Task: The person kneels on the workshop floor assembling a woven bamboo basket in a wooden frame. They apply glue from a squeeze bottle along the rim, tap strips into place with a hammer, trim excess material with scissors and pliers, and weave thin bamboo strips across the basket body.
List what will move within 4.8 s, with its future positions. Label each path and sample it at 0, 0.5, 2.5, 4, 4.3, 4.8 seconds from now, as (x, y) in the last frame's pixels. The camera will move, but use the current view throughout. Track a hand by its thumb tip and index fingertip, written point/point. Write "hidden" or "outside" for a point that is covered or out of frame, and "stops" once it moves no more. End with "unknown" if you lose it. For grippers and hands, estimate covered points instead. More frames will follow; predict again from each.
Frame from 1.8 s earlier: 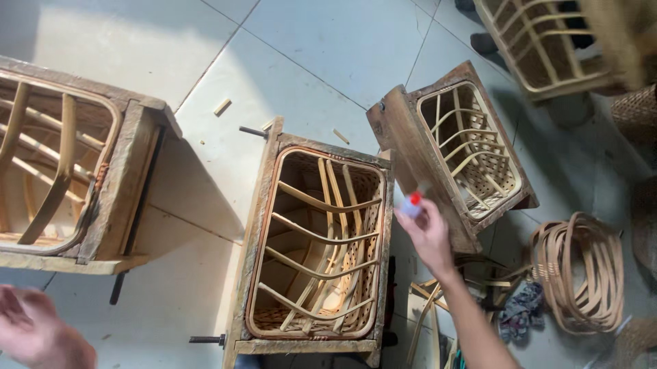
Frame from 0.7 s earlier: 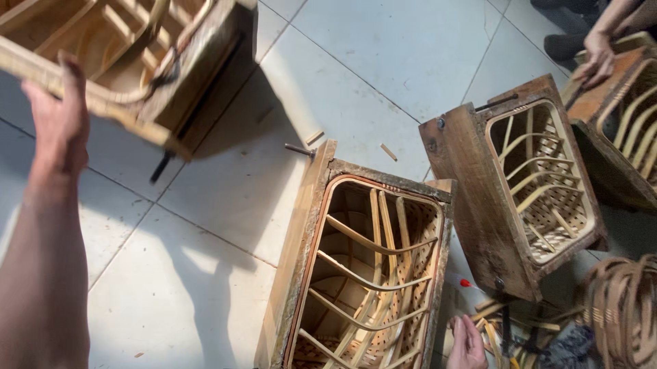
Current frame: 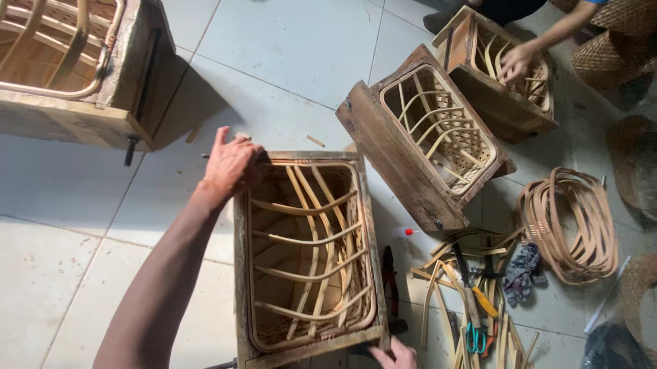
yellowish wooden mold with basket: (310, 256) (240, 234) (60, 260) (158, 284) stops
reddish-brown wooden mold with basket: (427, 141) (427, 141) (405, 144) (313, 241) (315, 241) (317, 233)
dark metal hammer: (396, 328) (396, 328) (396, 328) (396, 328) (392, 345) (429, 350)
left hand: (261, 168)/(256, 157) (125, 235)/(96, 247) (90, 327)/(54, 323) outside/(306, 339) (279, 364)/(311, 331) (286, 366)/(317, 331)
right hand: (376, 341)/(379, 322) (328, 298)/(324, 289) (324, 168)/(342, 162) (411, 313)/(409, 311) (379, 364)/(388, 350) outside/(421, 360)

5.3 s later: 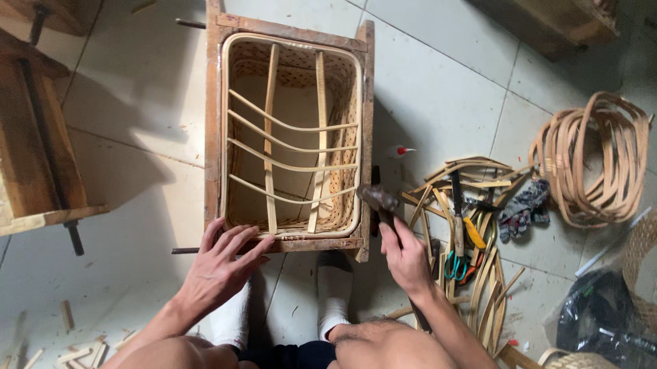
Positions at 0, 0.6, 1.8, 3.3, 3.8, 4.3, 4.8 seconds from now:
dark metal hammer: (383, 206) (383, 124) (314, 29) (285, 251) (379, 260) (358, 264) (356, 249)
left hand: (250, 258)/(270, 230) (226, 195)/(210, 168) (226, 185)/(212, 164) (239, 257)/(216, 210) (238, 260)/(220, 224) (254, 251)/(249, 227) (254, 250)/(248, 225)
right hand: (384, 226)/(383, 218) (387, 144)/(383, 141) (319, 50)/(325, 68) (303, 269)/(293, 233) (383, 277)/(392, 257) (369, 283)/(369, 260) (364, 269)/(366, 246)

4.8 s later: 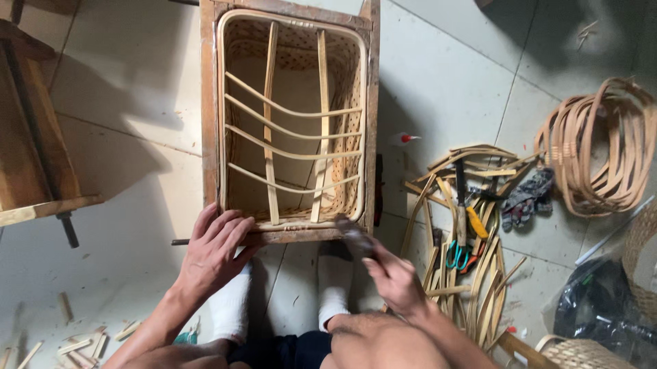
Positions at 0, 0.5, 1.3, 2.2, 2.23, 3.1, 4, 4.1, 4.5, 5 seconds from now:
white glue bottle with red cap: (400, 138) (400, 138) (400, 138) (400, 138) (400, 138) (400, 138) (401, 139) (404, 133) (345, 73) (305, 37)
reddish-brown wooden mold with basket: (291, 121) (290, 122) (283, 143) (283, 157) (283, 157) (288, 143) (277, 147) (278, 144) (286, 145) (289, 144)
dark metal hammer: (359, 241) (386, 212) (380, 243) stops
long bamboo bracing strip: (268, 123) (268, 123) (268, 123) (284, 157) (285, 157) (281, 139) stops
left hand: (256, 243)/(250, 218) (256, 238)/(250, 214) (189, 143)/(189, 133) (256, 74)/(269, 46) (255, 71)/(269, 45) (205, 240)/(196, 207) (196, 215)/(191, 201) (189, 195)/(188, 183) (229, 60)/(189, 39) (229, 77)/(200, 48)
right hand: (368, 261)/(369, 237) (388, 237)/(388, 224) (395, 231)/(402, 219) (261, 58)/(259, 71) (260, 55)/(259, 66) (413, 163)/(410, 153) (390, 129)/(395, 128) (397, 126)/(403, 126) (339, 89)/(347, 55) (305, 53)/(302, 20)

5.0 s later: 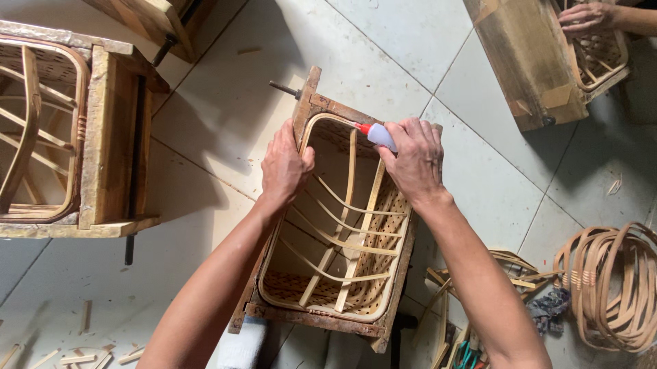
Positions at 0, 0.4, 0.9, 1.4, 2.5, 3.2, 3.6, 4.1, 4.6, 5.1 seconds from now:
white glue bottle with red cap: (380, 136) (377, 133) (390, 138) (389, 141) (428, 157) (446, 164) (439, 166) (414, 230) (413, 220) (417, 211)
left hand: (305, 149)/(288, 120) (307, 149)/(290, 121) (306, 149)/(289, 119) (303, 149)/(282, 114) (302, 150)/(282, 116) (300, 151)/(281, 118) (299, 151)/(276, 114) (294, 150)/(279, 118) stops
right hand: (379, 150)/(386, 127) (380, 146)/(385, 124) (394, 150)/(399, 131) (393, 152)/(398, 134) (426, 164)/(433, 149) (445, 171)/(452, 157) (442, 172)/(449, 162) (421, 228)/(406, 233) (421, 219)/(406, 226) (425, 207)/(408, 213)

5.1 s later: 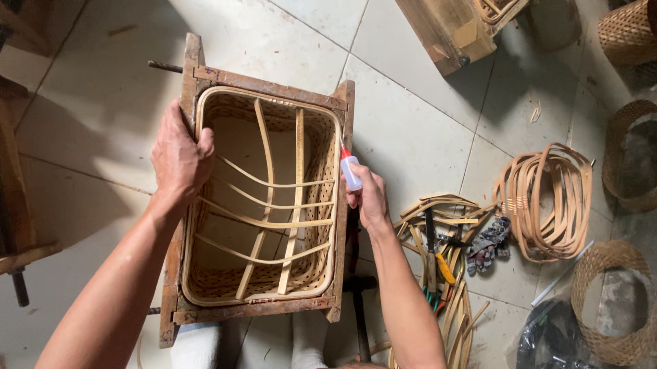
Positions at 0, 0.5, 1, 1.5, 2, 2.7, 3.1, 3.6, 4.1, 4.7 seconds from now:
white glue bottle with red cap: (351, 171) (351, 213) (351, 251) (347, 250) (345, 275) (343, 309) (355, 313) (342, 303) (334, 304) (316, 301)
reddish-brown wooden mold with basket: (262, 197) (264, 193) (266, 190) (266, 188) (266, 182) (266, 180) (269, 178) stops
left hand: (205, 130)/(178, 100) (207, 128)/(180, 97) (215, 122)/(186, 101) (195, 167)/(179, 146) (193, 289)/(174, 253) (192, 287)/(173, 251) (194, 284)/(172, 252) (194, 283)/(170, 251) (200, 283)/(177, 246) (207, 299)/(178, 242)
right hand: (356, 165)/(344, 175) (358, 209)/(345, 219) (356, 246)/(344, 254) (353, 248)/(342, 255) (352, 271)/(339, 279) (350, 305)/(336, 309) (348, 325)/(360, 298) (346, 312)/(346, 289) (338, 312)/(338, 289) (320, 310)/(318, 287)

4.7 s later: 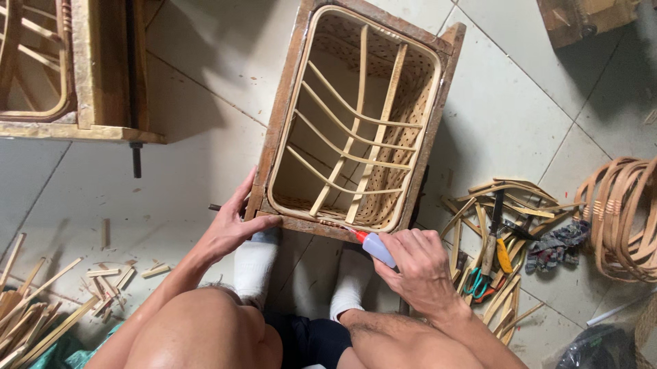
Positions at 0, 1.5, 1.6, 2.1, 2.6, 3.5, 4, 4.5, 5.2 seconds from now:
white glue bottle with red cap: (377, 248) (336, 228) (345, 229) (316, 155) (296, 145) (308, 115) (329, 77) (318, 79) (337, 31)
left hand: (275, 221)/(255, 166) (279, 217)/(262, 162) (279, 218)/(262, 162) (272, 197)/(265, 169) (273, 194)/(266, 165) (276, 197)/(268, 167) (275, 198)/(267, 167) (274, 202)/(267, 171) (272, 206)/(264, 176)
right hand: (378, 259)/(383, 235) (343, 240)/(341, 217) (349, 241)/(350, 218) (330, 145)/(314, 132) (311, 141)/(292, 127) (321, 107)/(305, 96) (343, 62)/(328, 55) (331, 70)/(315, 60) (348, 18)/(335, 10)

